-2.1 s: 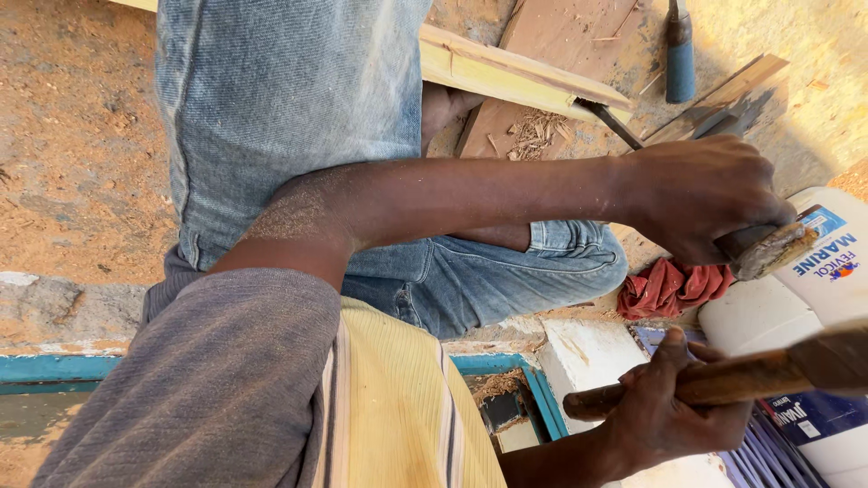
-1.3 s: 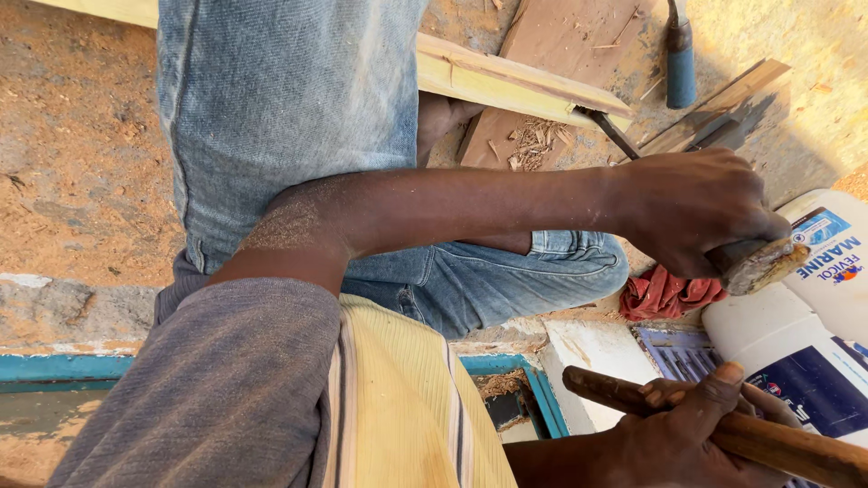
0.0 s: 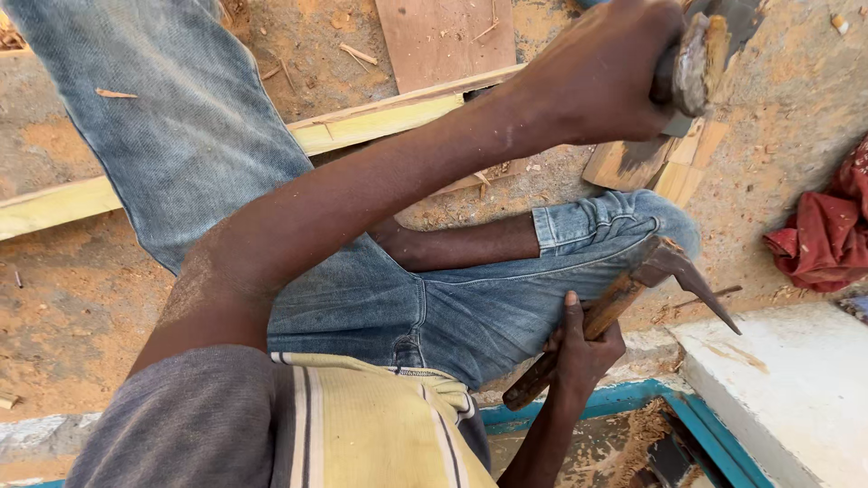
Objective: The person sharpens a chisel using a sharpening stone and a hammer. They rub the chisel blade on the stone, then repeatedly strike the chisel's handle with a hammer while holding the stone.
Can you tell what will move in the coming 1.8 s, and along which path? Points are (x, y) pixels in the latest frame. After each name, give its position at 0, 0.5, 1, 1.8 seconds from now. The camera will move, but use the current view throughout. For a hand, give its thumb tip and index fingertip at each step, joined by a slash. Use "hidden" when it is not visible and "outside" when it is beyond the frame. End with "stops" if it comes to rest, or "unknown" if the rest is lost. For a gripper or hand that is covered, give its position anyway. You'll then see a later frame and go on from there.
claw hammer with wooden handle: (613, 304) (621, 307) (618, 297) (632, 293)
chisel with worn wooden handle: (644, 75) (438, 155) (726, 93) (616, 38)
left hand: (658, 122)/(651, 78) (508, 126)/(482, 162) (706, 91)/(705, 73) (607, 27)/(650, 10)
right hand: (578, 291)/(581, 310) (587, 294)/(583, 320) (586, 286)/(578, 314) (627, 280)/(610, 299)

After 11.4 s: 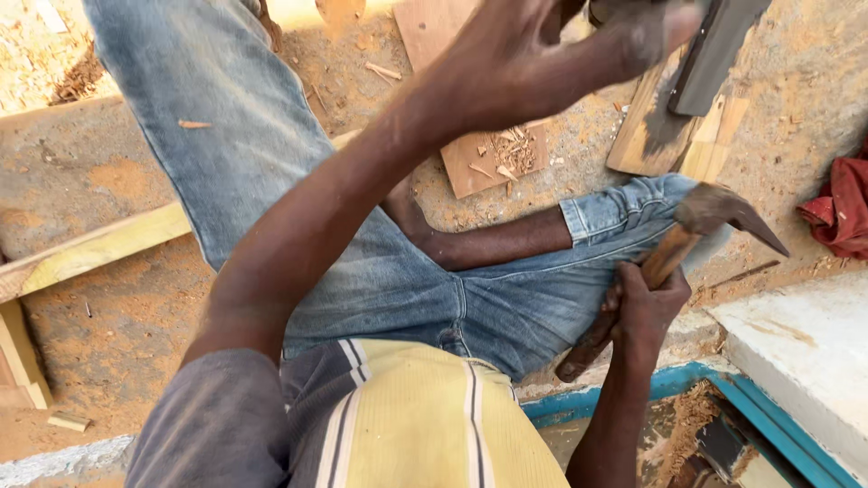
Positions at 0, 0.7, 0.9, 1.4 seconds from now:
claw hammer with wooden handle: (662, 260) (679, 264) (676, 262) (788, 196)
blue-handled chisel: hidden (534, 63) (588, 94) (582, 74)
right hand: (622, 260)/(635, 261) (634, 269)/(644, 270) (633, 264)/(643, 266) (721, 186)/(740, 197)

